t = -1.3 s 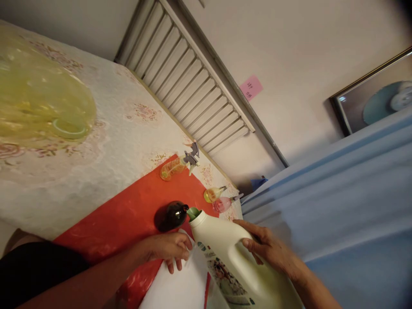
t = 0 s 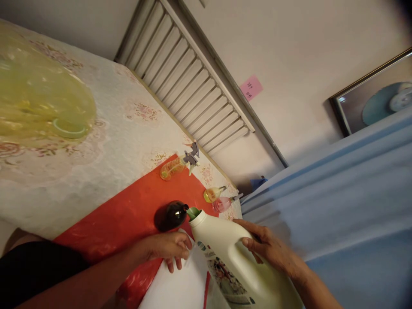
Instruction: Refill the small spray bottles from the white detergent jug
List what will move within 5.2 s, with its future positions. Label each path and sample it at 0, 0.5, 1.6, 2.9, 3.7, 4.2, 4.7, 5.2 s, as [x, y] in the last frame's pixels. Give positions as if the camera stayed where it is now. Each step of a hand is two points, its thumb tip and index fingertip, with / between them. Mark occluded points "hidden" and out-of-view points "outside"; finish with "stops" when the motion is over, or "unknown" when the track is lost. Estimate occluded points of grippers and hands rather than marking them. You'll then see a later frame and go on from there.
white detergent jug: [239, 261] [240, 261] [240, 261] [240, 261] [230, 265] [225, 278] [181, 259] [146, 214]
left hand: [189, 258]/[191, 249] [190, 257]/[191, 249] [190, 258]/[191, 250] [190, 258]/[192, 250] [183, 269]/[183, 264] [147, 298]/outside outside outside
right hand: [241, 239]/[232, 222] [241, 238]/[232, 222] [241, 237]/[233, 222] [241, 238]/[233, 222] [237, 252]/[234, 239] [242, 279]/[239, 266] [207, 275]/[209, 251] [161, 233]/[166, 221]

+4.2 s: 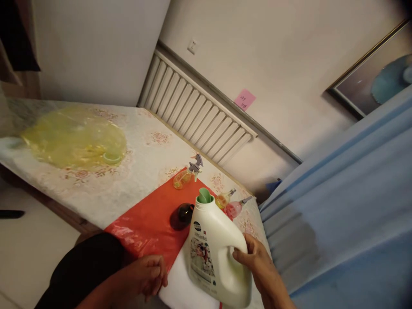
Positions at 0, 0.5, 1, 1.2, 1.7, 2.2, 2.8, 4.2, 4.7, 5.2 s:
white detergent jug: [217, 250] [179, 228] [160, 206] [157, 204] [163, 198] stops
left hand: [164, 268]/[163, 281] [155, 300]/[152, 308] [155, 296]/[153, 303] [158, 295]/[154, 302] [172, 278]/[160, 287] [215, 308]/[215, 295] [225, 294]/[221, 265] [190, 238]/[209, 247] [182, 227]/[203, 230] [192, 237]/[200, 231]
right hand: [232, 253]/[233, 246] [199, 242]/[203, 229] [170, 220]/[174, 213] [166, 219]/[172, 212] [213, 238]/[196, 231] [230, 254]/[210, 247] [255, 266]/[223, 248] [172, 299]/[189, 249] [189, 272]/[188, 247] [181, 267]/[183, 244]

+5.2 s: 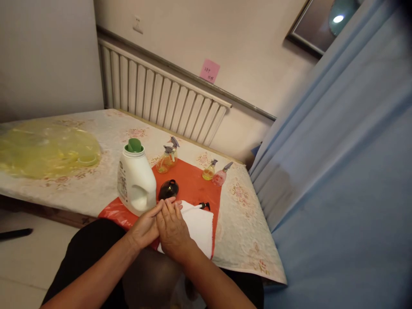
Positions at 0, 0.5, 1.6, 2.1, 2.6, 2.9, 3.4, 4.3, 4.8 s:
black spray head with white tube: [205, 206] [205, 206] [205, 206] [205, 206] [205, 206] [202, 206] [202, 203] [185, 223] [195, 213]
left hand: [164, 202]/[174, 197] [174, 217]/[175, 206] [176, 215]/[174, 209] [178, 215]/[177, 211] [177, 213]/[176, 217] [177, 219]/[173, 222] [173, 221]/[167, 229] [180, 209]/[177, 216] [176, 215]/[178, 224]
right hand: [160, 224]/[157, 208] [161, 224]/[160, 207] [159, 226]/[159, 210] [162, 229]/[160, 212] [173, 232]/[173, 215] [207, 207]/[202, 203] [204, 202]/[201, 201] [189, 220]/[187, 210] [188, 215]/[189, 206]

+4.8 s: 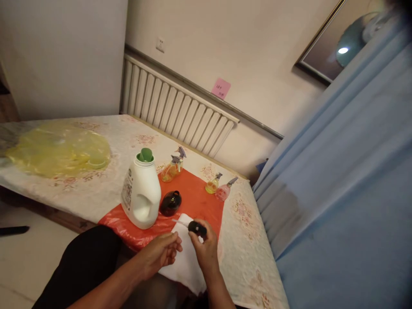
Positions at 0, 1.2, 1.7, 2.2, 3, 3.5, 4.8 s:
black spray head with white tube: [198, 229] [178, 190] stops
left hand: [180, 230]/[180, 240] [133, 237]/[134, 244] [134, 236]/[138, 241] stops
right hand: [192, 231]/[193, 222] [174, 195]/[175, 193] [176, 195]/[178, 195] [174, 194]/[177, 194] stops

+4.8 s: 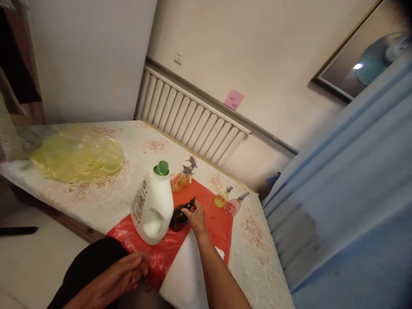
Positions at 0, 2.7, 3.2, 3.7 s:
dark brown round bottle: [179, 218] [231, 217] stops
black spray head with white tube: [192, 203] [242, 209] stops
right hand: [184, 207]/[188, 205] [236, 218]/[244, 216] [219, 245]/[215, 243] [218, 245]/[214, 244]

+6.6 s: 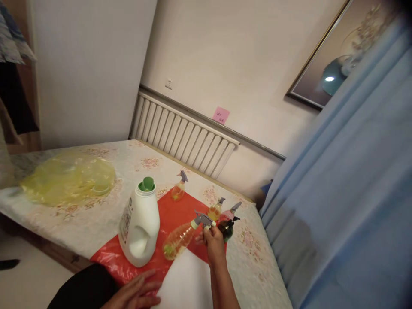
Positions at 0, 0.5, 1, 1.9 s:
ribbed yellow spray bottle with grey trigger: [182, 238] [170, 275] [175, 283] [181, 296]
right hand: [203, 226]/[203, 227] [205, 257]/[203, 256] [197, 259]/[192, 253] [206, 260]/[201, 266]

